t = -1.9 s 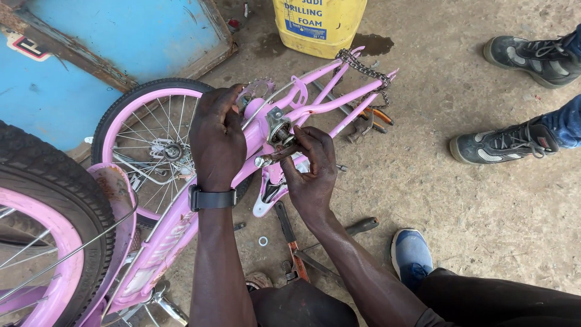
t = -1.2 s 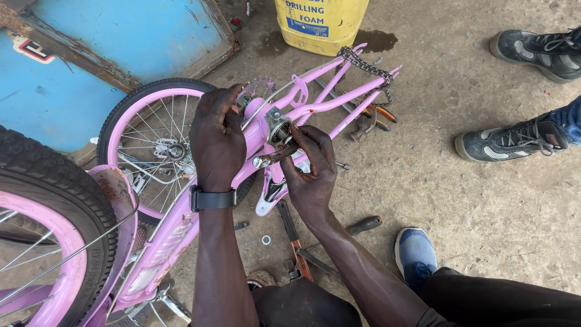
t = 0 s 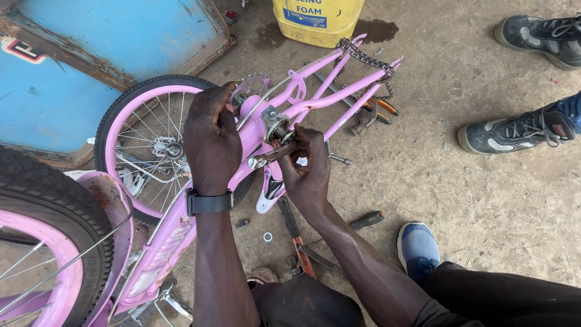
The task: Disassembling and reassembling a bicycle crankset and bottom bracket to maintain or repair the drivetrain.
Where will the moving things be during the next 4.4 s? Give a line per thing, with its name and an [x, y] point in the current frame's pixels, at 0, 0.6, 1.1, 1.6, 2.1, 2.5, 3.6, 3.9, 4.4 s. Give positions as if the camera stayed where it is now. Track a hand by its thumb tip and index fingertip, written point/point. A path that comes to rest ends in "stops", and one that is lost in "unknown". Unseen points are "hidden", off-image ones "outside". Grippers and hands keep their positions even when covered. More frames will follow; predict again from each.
right hand: [276, 144]/[294, 132] [275, 147]/[295, 131] [277, 144]/[294, 129] [287, 150]/[299, 120] [278, 145]/[294, 130] [282, 140]/[296, 138] [275, 146]/[294, 128] [275, 149]/[301, 128] [281, 145]/[299, 136]

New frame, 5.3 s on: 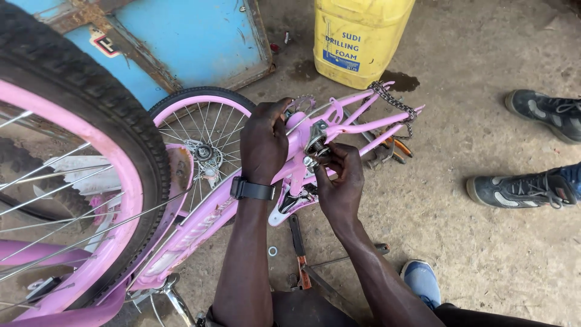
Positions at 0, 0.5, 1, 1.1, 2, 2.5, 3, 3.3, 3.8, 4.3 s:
pink bicycle frame: [294, 150] [293, 152] [292, 153] [293, 153] [293, 151] [301, 143] [297, 138] [297, 137] [288, 137] [291, 141]
threaded metal bearing cone: [322, 150] hidden hidden hidden hidden [328, 148] [319, 143] [320, 139] [310, 132] [311, 132]
left hand: [278, 118]/[293, 102] [276, 118]/[292, 101] [275, 119]/[290, 101] [276, 119]/[291, 101] [276, 119]/[290, 101] [290, 117]/[297, 100] [288, 114]/[290, 98] [283, 113]/[289, 97] [276, 105]/[284, 89] [278, 104]/[286, 90]
right hand: [317, 161]/[330, 145] [313, 160]/[320, 143] [319, 159]/[331, 146] [321, 158]/[329, 149] [315, 156]/[328, 141] [335, 160]/[337, 139] [332, 138]/[331, 147] [345, 121]/[349, 128] [351, 112]/[332, 126] [362, 109]/[348, 116]

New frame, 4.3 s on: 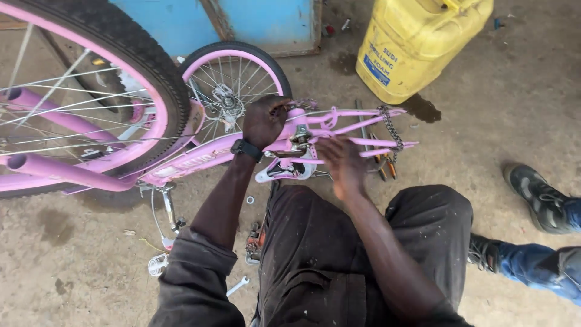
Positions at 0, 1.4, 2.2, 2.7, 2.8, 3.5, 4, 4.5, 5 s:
right hand: [347, 139]/[336, 139] [348, 144]/[343, 143] [344, 145]/[333, 145] [342, 145]/[338, 143] [349, 147]/[349, 142] [318, 145]/[319, 138] [308, 147]/[315, 138] [313, 143]/[303, 135] [313, 150]/[314, 144]

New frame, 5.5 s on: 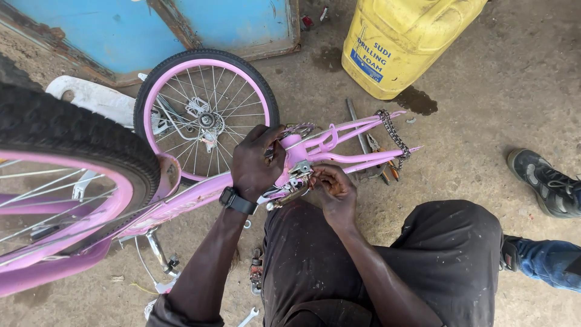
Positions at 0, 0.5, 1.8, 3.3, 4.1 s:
pink bicycle frame: [284, 174] [291, 158] [285, 170] [276, 185] [276, 186]
right hand: [314, 178]/[315, 166] [314, 182]/[309, 180] [319, 176]/[317, 169] [334, 181]/[328, 171] [337, 176]/[336, 166]

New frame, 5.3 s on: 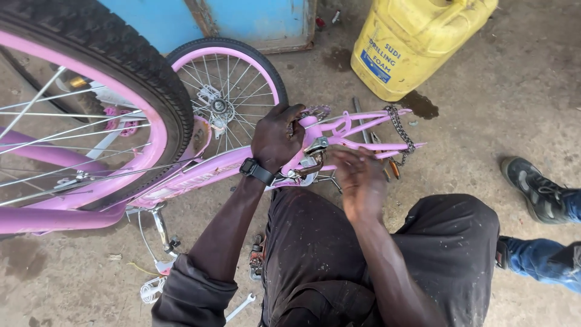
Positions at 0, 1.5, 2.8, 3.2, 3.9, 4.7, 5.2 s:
left hand: [296, 125]/[305, 109] [296, 123]/[304, 108] [295, 122]/[301, 119] [295, 118]/[297, 118] [293, 120]/[299, 120] [298, 121]/[304, 116] [301, 119]/[308, 108]
right hand: [370, 152]/[364, 151] [366, 152]/[363, 143] [336, 163]/[344, 147] [322, 154]/[322, 153] [325, 153]/[327, 151] [321, 152]/[325, 152] [320, 152]/[325, 153]

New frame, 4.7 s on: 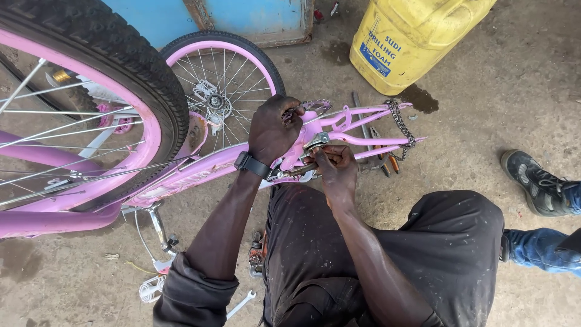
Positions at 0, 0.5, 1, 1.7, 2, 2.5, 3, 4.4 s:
pink bicycle frame: [293, 154] [293, 155] [283, 146] [284, 153] [291, 154] [295, 155] [233, 154] [300, 171]
one-piece crankset with chainring: [301, 169] [317, 159] [325, 161] [321, 163] [324, 158] [328, 164] [359, 151] [350, 171]
screwdriver with black and orange handle: hidden hidden hidden hidden hidden [328, 228] [292, 217] hidden
left hand: [297, 117]/[304, 112] [300, 115]/[308, 103] [297, 113]/[303, 106] [300, 109]/[301, 108] [298, 116]/[299, 110] [302, 117]/[305, 111] [298, 128]/[295, 125] [308, 127]/[317, 121]
right hand: [320, 149]/[324, 149] [320, 149]/[324, 151] [328, 169]/[326, 153] [350, 166]/[345, 159] [344, 181]/[342, 182] [328, 186]/[323, 175] [305, 214]/[305, 216] [337, 234]/[336, 207]

